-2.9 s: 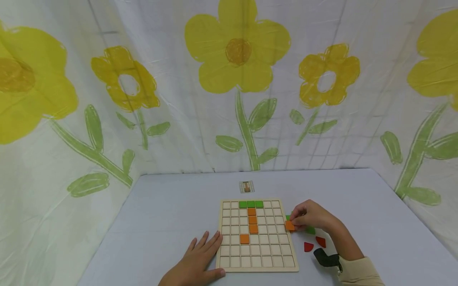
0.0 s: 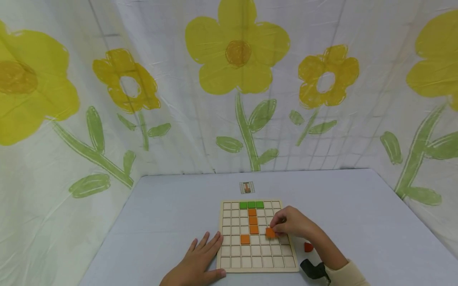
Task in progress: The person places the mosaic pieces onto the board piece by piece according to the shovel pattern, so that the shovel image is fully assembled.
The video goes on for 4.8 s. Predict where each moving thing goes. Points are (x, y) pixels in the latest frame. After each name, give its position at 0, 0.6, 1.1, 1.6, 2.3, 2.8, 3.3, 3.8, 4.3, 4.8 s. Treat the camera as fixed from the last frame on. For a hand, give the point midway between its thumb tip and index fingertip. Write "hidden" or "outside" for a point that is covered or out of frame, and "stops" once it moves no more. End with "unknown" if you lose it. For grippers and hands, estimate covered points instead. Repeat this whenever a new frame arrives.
orange square tile: (270, 233) (266, 236) (263, 238) (261, 238) (259, 238) (257, 238) stops
right hand: (269, 230) (265, 233) (262, 235) (260, 236) (257, 235) (256, 235) (254, 235) (257, 233) (294, 225) (300, 224)

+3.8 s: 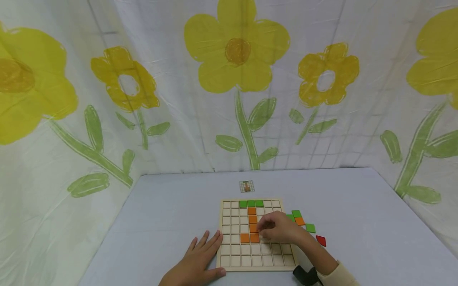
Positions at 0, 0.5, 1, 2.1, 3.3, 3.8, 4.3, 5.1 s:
orange square tile: (300, 221) (299, 222) (299, 222) (300, 221) (290, 225) (285, 228) (280, 229) (273, 235)
right hand: (256, 232) (294, 224) (300, 223) (299, 224) (290, 228) (285, 231) (277, 232) (271, 238)

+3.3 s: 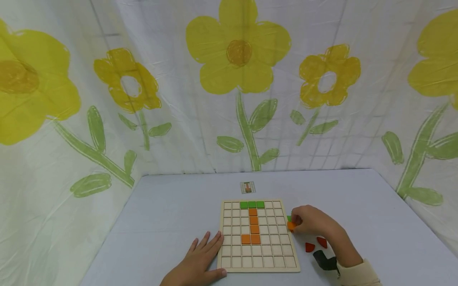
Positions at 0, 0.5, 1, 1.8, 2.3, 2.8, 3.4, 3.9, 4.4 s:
orange square tile: (291, 226) (286, 229) (281, 230) (274, 236) (270, 238) (266, 238) stops
right hand: (291, 229) (286, 232) (278, 233) (272, 239) (268, 240) (264, 240) (263, 241) (286, 224) (295, 228)

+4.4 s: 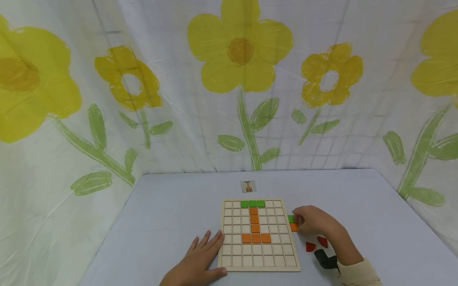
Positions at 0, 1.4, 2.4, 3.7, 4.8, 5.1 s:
orange square tile: (294, 227) (295, 226) (290, 234) (273, 243) (265, 244) (264, 244)
right hand: (296, 228) (296, 229) (287, 236) (274, 245) (263, 246) (263, 246)

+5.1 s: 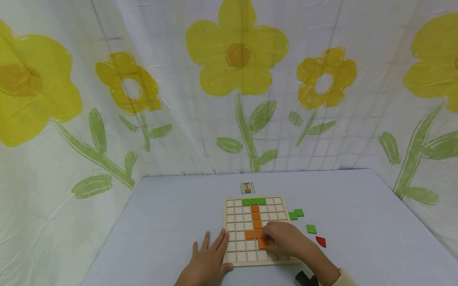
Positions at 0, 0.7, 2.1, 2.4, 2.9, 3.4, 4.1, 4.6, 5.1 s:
green square tile: (311, 229) (311, 229) (311, 229) (310, 227) (305, 224) (304, 223) (303, 226) (297, 225) (285, 232)
right hand: (262, 246) (260, 245) (300, 220) (305, 227) (301, 227) (298, 225) (300, 228) (291, 231) (279, 235)

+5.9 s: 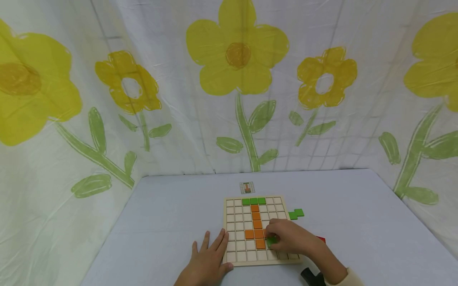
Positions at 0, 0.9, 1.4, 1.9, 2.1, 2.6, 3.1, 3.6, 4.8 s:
green square tile: (293, 215) (293, 215) (293, 215) (294, 216) (295, 221) (297, 219) (294, 219) (284, 227) (270, 240)
right hand: (264, 245) (263, 246) (267, 244) (289, 220) (292, 223) (294, 222) (290, 223) (281, 229) (266, 243)

